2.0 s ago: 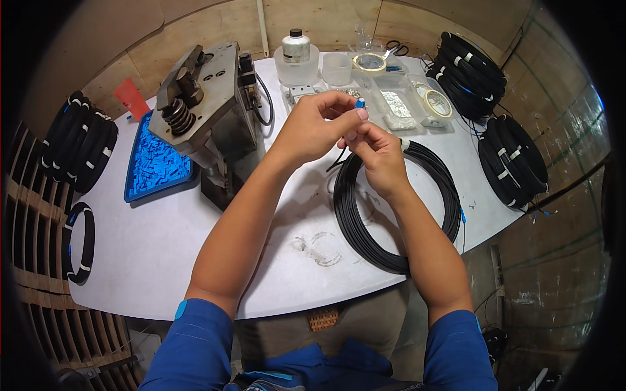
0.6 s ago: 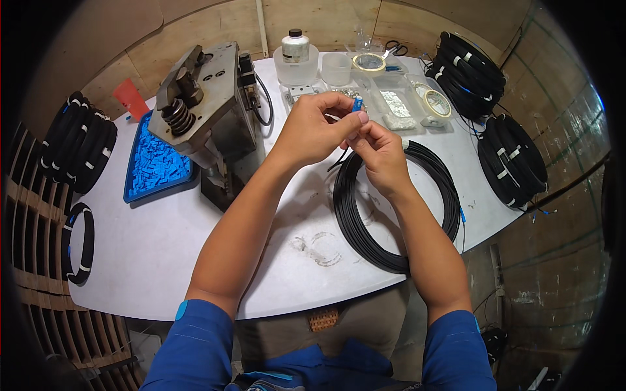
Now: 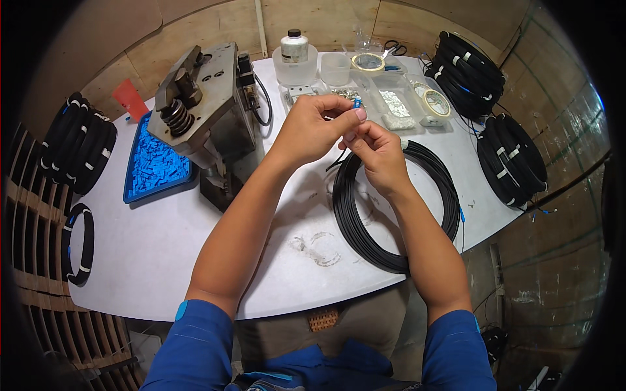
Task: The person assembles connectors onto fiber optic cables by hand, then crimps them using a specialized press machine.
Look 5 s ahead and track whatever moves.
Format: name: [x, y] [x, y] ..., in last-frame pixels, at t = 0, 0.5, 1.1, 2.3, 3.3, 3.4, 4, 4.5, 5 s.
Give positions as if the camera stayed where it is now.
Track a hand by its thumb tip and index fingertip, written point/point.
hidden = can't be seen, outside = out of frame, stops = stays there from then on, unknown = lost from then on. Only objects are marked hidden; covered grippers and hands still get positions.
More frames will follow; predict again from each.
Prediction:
left hand: [360, 114]/[357, 119] [357, 108]/[362, 117] [354, 109]/[360, 118] [361, 112]/[366, 125] [359, 111]/[359, 118] [360, 111]/[360, 119] [359, 112]/[352, 120] [358, 110]/[351, 117] [315, 113]/[311, 109]

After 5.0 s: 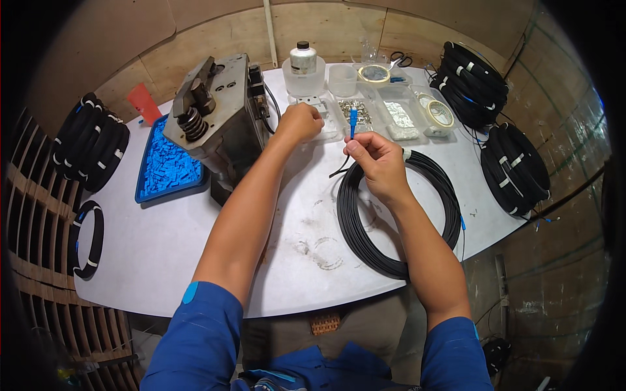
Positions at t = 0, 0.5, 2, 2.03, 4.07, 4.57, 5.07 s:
left hand: [322, 123]/[319, 119] [318, 126]/[317, 122] [334, 107]/[334, 98] [335, 108]/[335, 98] [352, 127]/[353, 109] stops

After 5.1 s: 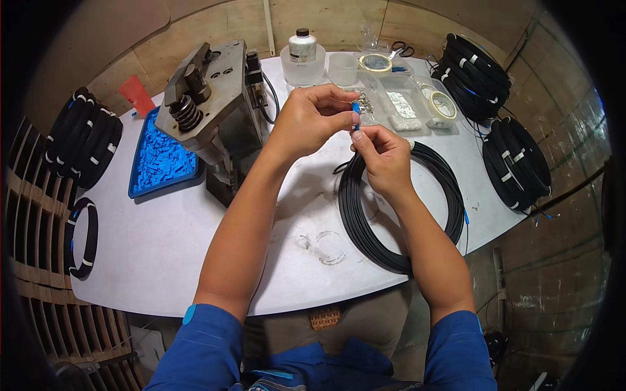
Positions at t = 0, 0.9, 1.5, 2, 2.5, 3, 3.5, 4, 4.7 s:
blue fiber connector: [356, 109] [355, 104] [349, 98] [350, 98] [353, 99] [353, 98] [353, 100] stops
left hand: [357, 117]/[358, 101] [357, 112]/[351, 113] stops

